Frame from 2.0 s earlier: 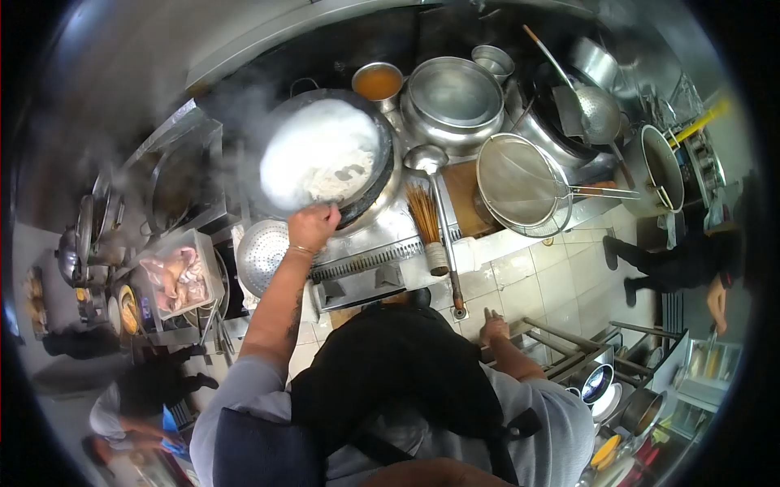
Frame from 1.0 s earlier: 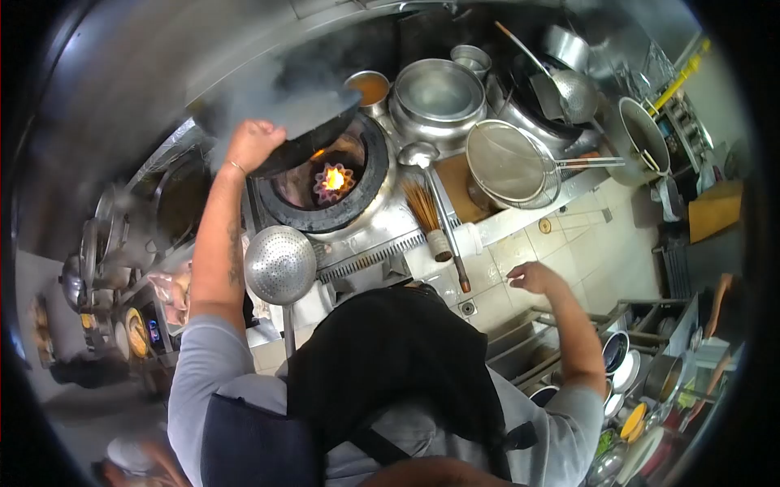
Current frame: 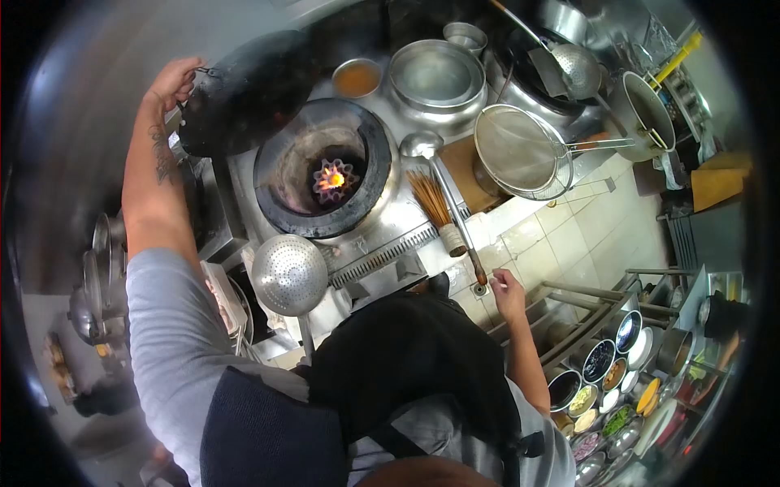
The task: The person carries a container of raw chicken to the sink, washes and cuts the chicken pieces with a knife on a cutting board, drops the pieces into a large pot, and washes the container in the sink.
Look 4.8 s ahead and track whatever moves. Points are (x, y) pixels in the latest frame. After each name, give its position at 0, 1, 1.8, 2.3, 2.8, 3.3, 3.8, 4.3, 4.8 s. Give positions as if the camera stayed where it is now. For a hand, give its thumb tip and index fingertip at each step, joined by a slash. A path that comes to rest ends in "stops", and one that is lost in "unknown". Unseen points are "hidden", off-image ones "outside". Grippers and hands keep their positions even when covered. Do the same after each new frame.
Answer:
black wok: (246, 95) (279, 129) (301, 174) (315, 166) (315, 166) (315, 166) (315, 166) (315, 166) hidden
long steel ladle: (444, 189) (459, 97) (407, 149) (387, 147) (448, 194) (448, 194) (448, 194) (448, 194) hidden
clear plastic container of chicken: (219, 292) (219, 292) (219, 292) (219, 292) (219, 292) (194, 317) (196, 328) (233, 326) (510, 196)
left hand: (201, 54)/(188, 68) (296, 170)/(285, 188) (339, 216)/(330, 199) (292, 151)/(298, 147) (266, 289)/(248, 277) (207, 336)/(213, 330) (208, 343)/(210, 337) (234, 359)/(234, 340) (446, 239)/(446, 212)
right hand: (491, 278)/(497, 269) (457, 174)/(468, 144) (441, 200)/(425, 187) (416, 246)/(409, 204) (462, 237)/(464, 211) (221, 319)/(223, 303) (220, 321)/(226, 310) (282, 319)/(286, 299) (535, 238)/(538, 216)

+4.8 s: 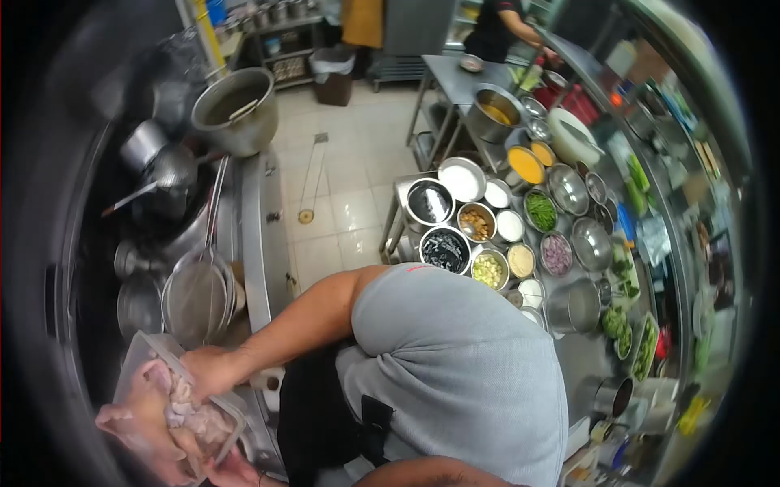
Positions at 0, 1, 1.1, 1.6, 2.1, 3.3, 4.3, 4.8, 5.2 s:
clear plastic container of chicken: (171, 412) (231, 47) (250, 36) (306, 11) (273, 31) (209, 106) stops
left hand: (202, 447)/(193, 430) (220, 61)/(222, 62) (234, 48)/(237, 48) (302, 18)/(303, 18) (272, 33)/(272, 35) (211, 106)/(213, 110) (163, 70)/(163, 73) (173, 78)/(173, 81) (205, 75)/(200, 79)
right hand: (205, 400)/(197, 380) (279, 37)/(285, 40) (293, 29)/(297, 31) (337, 11)/(338, 11) (298, 24)/(297, 24) (217, 88)/(218, 90) (166, 90)/(166, 95) (170, 78)/(170, 83) (164, 83)/(164, 89)

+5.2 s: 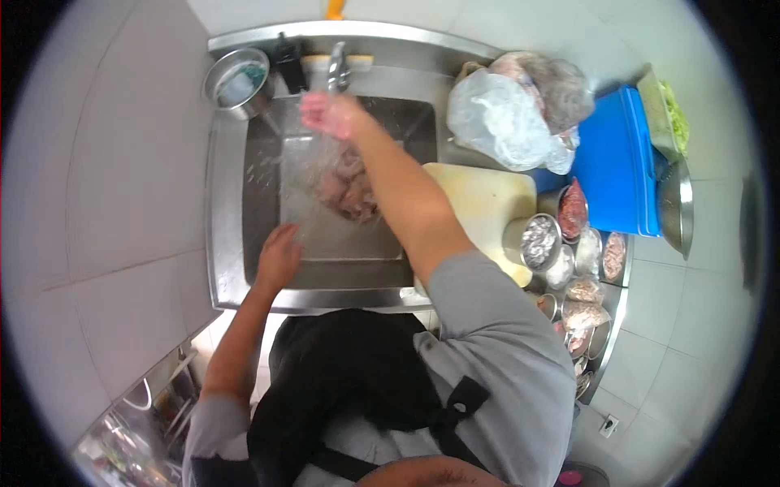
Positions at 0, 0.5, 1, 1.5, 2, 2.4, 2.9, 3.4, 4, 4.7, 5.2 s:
yellow-handled knife: (335, 10) (335, 10) outside (493, 150) (400, 203) (375, 197) (343, 182) (354, 194) (459, 209) stops
raw chicken piece: hidden hidden hidden (334, 156) (335, 161) (343, 163) (338, 160) (332, 151) (336, 140) (320, 131) (335, 137)
left hand: (297, 243)/(295, 224) (259, 315)/(250, 299) (309, 254)/(306, 234) (332, 162)/(322, 161) (333, 167)/(322, 173) (339, 160)/(323, 161) (334, 154)/(318, 154) (329, 143)/(333, 146) (335, 133)/(339, 130) (318, 131)/(314, 135) (324, 115)/(327, 107)
right hand: (313, 91)/(305, 95) (358, 34)/(366, 37) outside (514, 185)/(515, 177) (415, 232)/(406, 226) (389, 229)/(389, 201) (358, 202)/(358, 178) (365, 212)/(373, 188) (439, 228)/(450, 205) (313, 113)/(316, 103) (339, 131)/(339, 122)

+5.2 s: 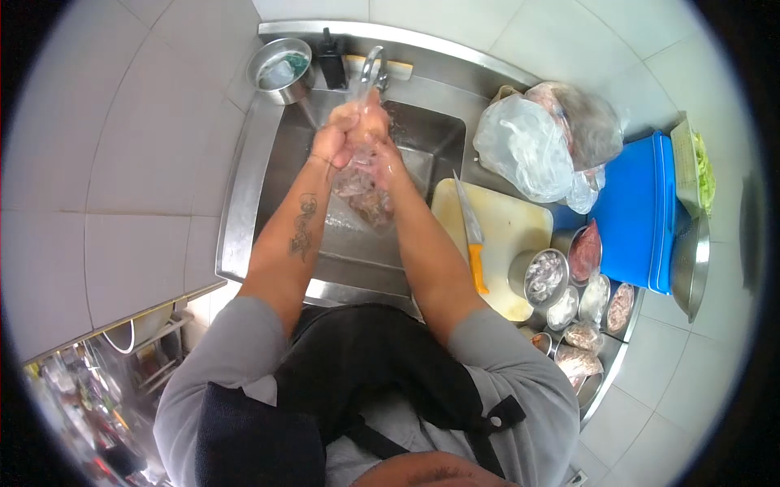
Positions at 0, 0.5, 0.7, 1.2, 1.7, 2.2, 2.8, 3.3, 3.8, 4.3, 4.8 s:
yellow-handled knife: (472, 233) (472, 233) (472, 233) (472, 233) (472, 233) (472, 233) (472, 233) (472, 233) (478, 239) (386, 200) (402, 151)
raw chicken piece: (362, 136) (356, 136) (339, 128) (366, 132) (309, 183) (112, 386) hidden hidden hidden hidden hidden
raw chicken piece: hidden hidden hidden hidden hidden hidden (330, 214) (365, 160) (375, 151) (356, 171) (396, 163)
left hand: (355, 114)/(360, 107) (352, 114)/(357, 125) (339, 109)/(351, 114) (358, 111)/(363, 125) (287, 182)/(290, 163) (115, 384)/(105, 384) (269, 271)/(267, 249) (385, 184)/(387, 169) (361, 158)/(359, 159) (351, 157)/(341, 153) (389, 142)/(395, 135)
right hand: (365, 131)/(369, 123) (353, 133)/(361, 121) (338, 163)/(340, 138) (377, 103)/(376, 106) (357, 178)/(351, 158) (372, 243)/(369, 227) outside (522, 268)/(542, 243) (475, 260)/(491, 243) (390, 219)/(396, 219) (395, 175)/(406, 170)

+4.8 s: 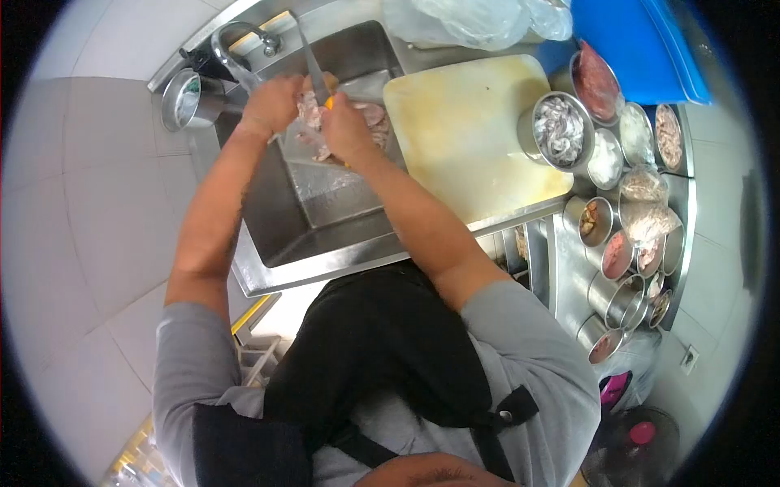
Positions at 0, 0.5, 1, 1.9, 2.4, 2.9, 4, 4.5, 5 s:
yellow-handled knife: (322, 88) (319, 123) (305, 138) (308, 175) (479, 133) (485, 135) stops
raw chicken piece: (310, 103) (326, 95) (312, 107) (303, 78) (301, 116) (267, 122) (266, 140) (217, 292) (192, 430)
left hand: (292, 90)/(298, 79) (293, 84)/(294, 77) (294, 94)/(298, 84) (299, 67)/(295, 61) (298, 111)/(298, 109) (270, 120)/(267, 121) (267, 149)/(262, 143) (223, 287)/(215, 265) (207, 420)/(195, 413)
right hand: (323, 114)/(333, 101) (324, 136)/(332, 128) (300, 148)/(308, 147) (307, 192)/(316, 188) (474, 166)/(476, 133) (266, 113)/(280, 100) (264, 114)/(268, 117) (225, 256)/(218, 246) (292, 238)/(284, 224)

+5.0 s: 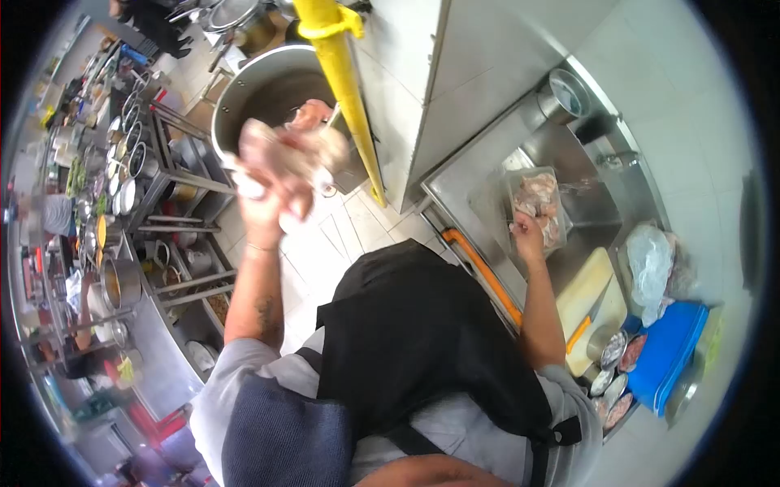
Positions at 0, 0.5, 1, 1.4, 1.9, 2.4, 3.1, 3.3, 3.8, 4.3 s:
yellow-handled knife: (586, 319) (586, 319) (586, 319) (586, 319) (586, 319) (591, 306) (576, 199) (565, 198) (549, 204) (543, 196)
raw chicken piece: (536, 192) (536, 192) (526, 191) (548, 196) (581, 201) (585, 182) (584, 189) (583, 185) (586, 186) (577, 179)
left hand: (289, 179)/(268, 145) (258, 98)/(247, 94) (486, 209)/(503, 201) (568, 214)/(554, 215) (600, 189)/(591, 176) (606, 193)/(596, 177) (602, 193)/(605, 190) (597, 190)/(601, 187) (601, 191)/(605, 190) (593, 172)/(598, 171)
right hand: (512, 223)/(515, 211) (534, 231)/(535, 226) (539, 174)/(546, 174) (561, 190)/(561, 187) (611, 196)/(608, 194) (604, 301)/(621, 302) (592, 213)/(583, 213) (581, 207)/(576, 209) (571, 221)/(570, 219) (567, 212)/(561, 212)

